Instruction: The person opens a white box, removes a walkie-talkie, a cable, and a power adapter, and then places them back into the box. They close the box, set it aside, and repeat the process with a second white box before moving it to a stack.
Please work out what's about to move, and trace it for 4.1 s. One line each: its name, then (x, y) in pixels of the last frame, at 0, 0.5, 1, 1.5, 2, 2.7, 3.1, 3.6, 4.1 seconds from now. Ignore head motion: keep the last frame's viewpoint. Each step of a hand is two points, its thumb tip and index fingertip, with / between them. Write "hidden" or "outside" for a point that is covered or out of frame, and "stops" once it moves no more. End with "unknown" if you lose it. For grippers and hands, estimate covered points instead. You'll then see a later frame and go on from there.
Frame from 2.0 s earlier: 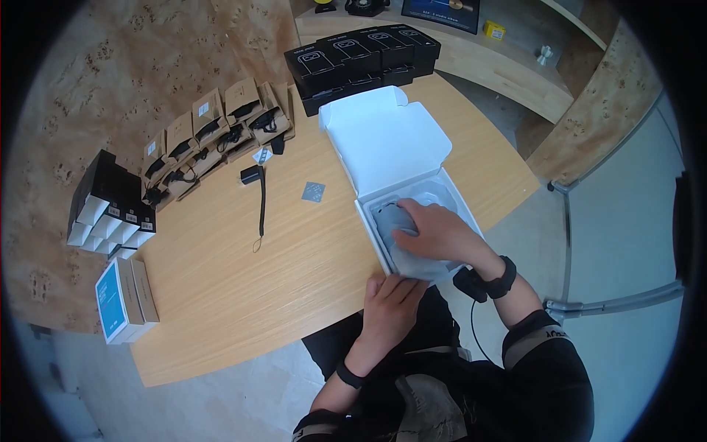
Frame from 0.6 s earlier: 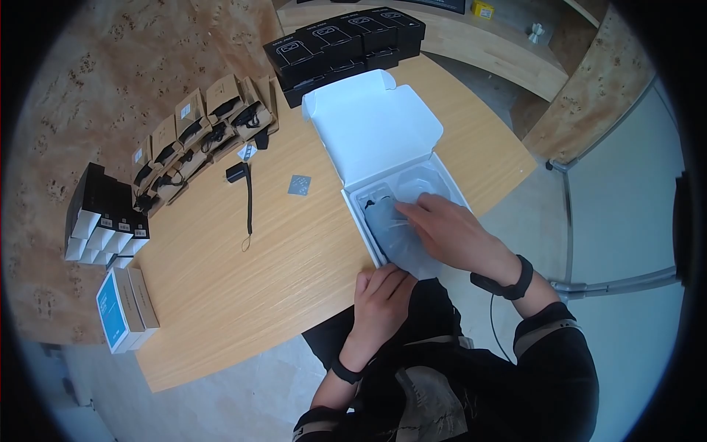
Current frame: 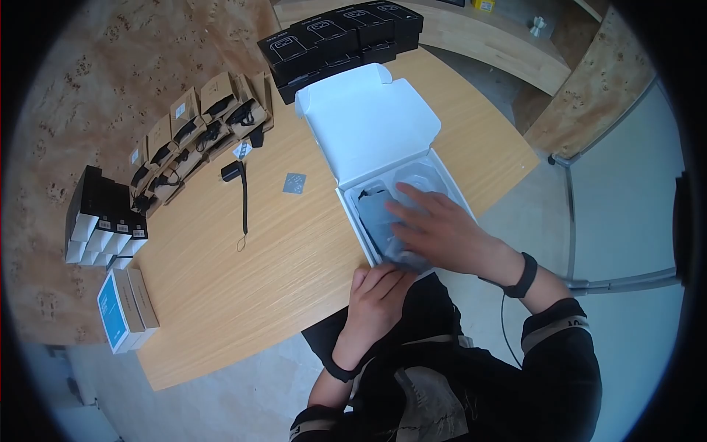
walkie-talkie in plastic bag: (381, 221) (381, 221) (373, 214) (364, 204) (354, 204) (350, 188) stops
small gray square card: (294, 183) (294, 183) (294, 183) (294, 183) (294, 183) (293, 183) (289, 168) (405, 196) (405, 196)
small square card with printed label: (243, 149) (243, 149) (243, 149) (243, 149) (243, 149) (243, 149) (243, 149) (243, 149) (253, 123)
left hand: (406, 284)/(412, 274) (406, 287)/(408, 268) (398, 270)/(396, 254) (401, 270)/(389, 244) (391, 258)/(372, 242) (292, 189)/(296, 167) (309, 170)/(306, 153) (246, 156)/(238, 154) (247, 127)/(247, 123)
right hand: (414, 244)/(405, 229) (417, 241)/(409, 216) (400, 240)/(389, 224) (386, 232)/(356, 203) (457, 197)/(453, 162) (464, 184)/(463, 178) stops

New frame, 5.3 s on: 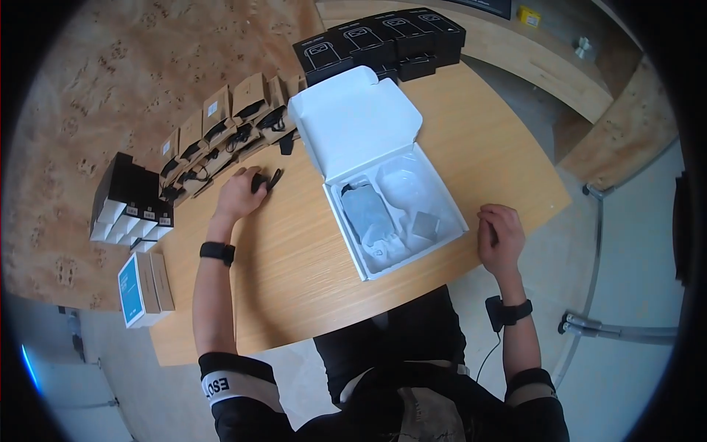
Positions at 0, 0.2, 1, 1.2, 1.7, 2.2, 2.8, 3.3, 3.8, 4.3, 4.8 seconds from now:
black power adapter: (257, 182) (246, 176) (260, 184) (355, 147) (412, 195) stops
black wrist strap: (273, 181) (273, 181) (277, 185) (378, 149) (416, 150) (442, 229) (420, 233) (414, 259) (408, 264) (414, 262) (425, 250)
left hand: (261, 185)/(260, 166) (258, 179)/(253, 164) (278, 187)/(275, 177) (377, 154)/(371, 146) (403, 153)/(402, 148) (398, 241)/(400, 229) (397, 281)/(390, 257) (389, 280)/(394, 259) (389, 301)/(395, 273) (376, 296)/(381, 278) (393, 293)/(390, 265)
right hand: (487, 221)/(484, 215) (485, 221)/(482, 216) (486, 221)/(483, 215) (487, 222)/(484, 217) (487, 221)/(486, 216) (487, 222)/(486, 217) (458, 258)/(460, 239) (430, 225)/(427, 222) (437, 246)/(437, 245) (440, 246)/(430, 240) (433, 131)/(428, 101)

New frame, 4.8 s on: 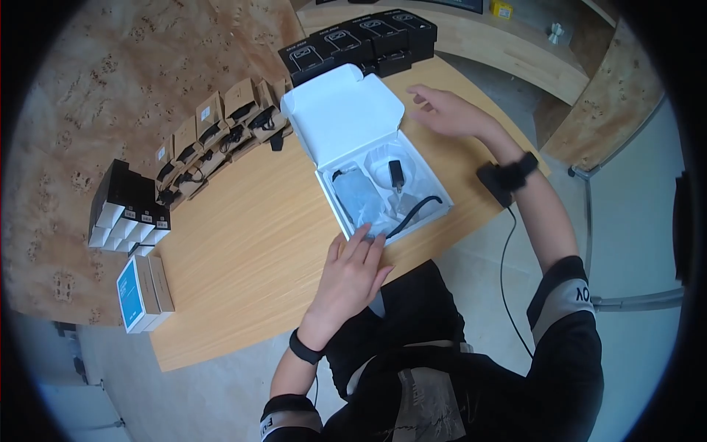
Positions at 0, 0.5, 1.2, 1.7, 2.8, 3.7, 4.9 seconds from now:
white box with blue printed lid: (376, 179) (367, 197) (373, 204) (373, 207) (371, 205) (371, 217) (365, 216)
black wrist strap: (412, 213) (398, 240) (398, 240) (405, 224) hidden hidden hidden
left hand: (388, 264)/(382, 237) (353, 289)/(364, 270) (384, 277)/(383, 264) (425, 256)/(420, 229) (323, 240)/(307, 197) (350, 294)/(321, 257) (334, 276)/(319, 257)
right hand: (410, 114)/(404, 90) (371, 111)/(365, 107) (400, 150)/(402, 157) (403, 153)/(407, 163) (403, 205)/(389, 171) (419, 253)/(438, 206) (416, 243)/(423, 215)

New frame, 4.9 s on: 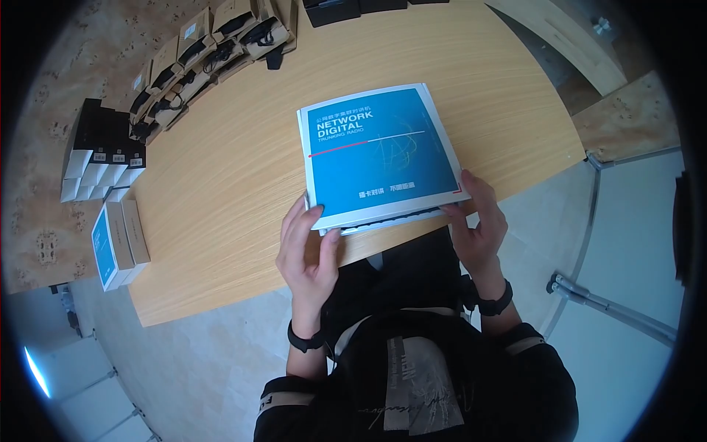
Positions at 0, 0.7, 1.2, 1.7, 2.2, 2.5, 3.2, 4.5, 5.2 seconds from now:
white box with blue printed lid: (379, 157) (367, 164) (367, 161) (367, 164) (365, 163) (367, 162) (368, 156) (372, 145) (370, 146)
left hand: (335, 230)/(318, 206) (323, 240)/(302, 212) (320, 237)/(295, 209) (307, 237)/(295, 204) (326, 241)/(293, 202) (334, 235)/(292, 197) (340, 233)/(304, 198) (331, 214)/(315, 178) (331, 219)/(313, 181)
right hand: (441, 203)/(460, 171) (426, 220)/(450, 182) (424, 216)/(447, 181) (435, 216)/(456, 184) (434, 219)/(456, 184) (434, 216)/(454, 182) (447, 189)/(464, 152) (411, 202)/(426, 146) (402, 198)/(435, 108)

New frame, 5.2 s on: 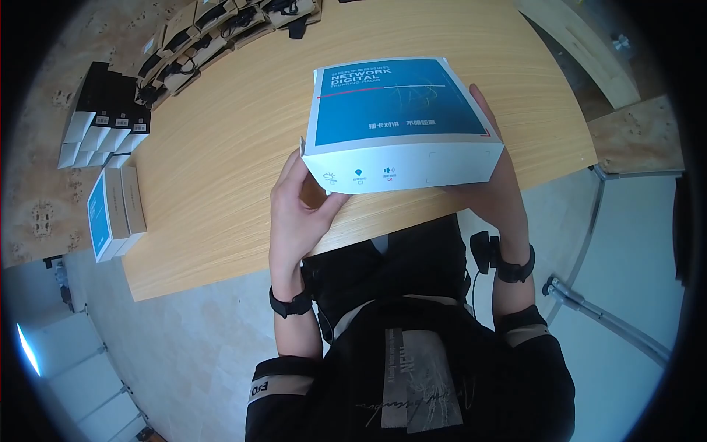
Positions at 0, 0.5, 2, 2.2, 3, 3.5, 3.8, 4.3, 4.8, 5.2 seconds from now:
left hand: (349, 191)/(333, 150) (351, 191)/(333, 143) (335, 196)/(318, 159) (331, 186)/(304, 143) (334, 183)/(318, 153) (334, 178)/(317, 150) (342, 177)/(317, 153) (342, 176)/(317, 154) (337, 183)/(324, 158) (331, 186)/(323, 157)
right hand: (425, 176)/(467, 90) (431, 162)/(511, 96) (462, 175)/(471, 140) (459, 172)/(471, 139) (460, 171)/(466, 160) (454, 171)/(466, 161) (453, 170)/(467, 169) (459, 168)/(467, 166) (455, 175)/(464, 145) (452, 171)/(463, 139)

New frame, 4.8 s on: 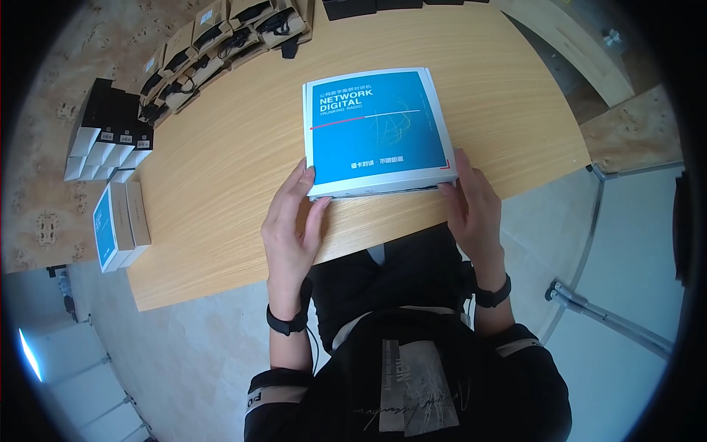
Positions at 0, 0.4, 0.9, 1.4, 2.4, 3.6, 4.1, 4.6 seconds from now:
white box with blue printed lid: (374, 129) (375, 130) (359, 130) (368, 127) (371, 122) (347, 145) stops
left hand: (327, 198)/(314, 175) (322, 200)/(313, 174) (314, 201)/(300, 176) (405, 208)/(424, 172) (411, 191)/(423, 172) (314, 226)/(286, 191) (298, 215)/(280, 186) (289, 216)/(286, 194)
right hand: (442, 186)/(447, 156) (438, 181)/(445, 151) (423, 181)/(436, 144) (413, 185)/(431, 142) (410, 191)/(430, 147) (406, 206)/(411, 173) (408, 211)/(413, 173) (408, 215)/(408, 176)

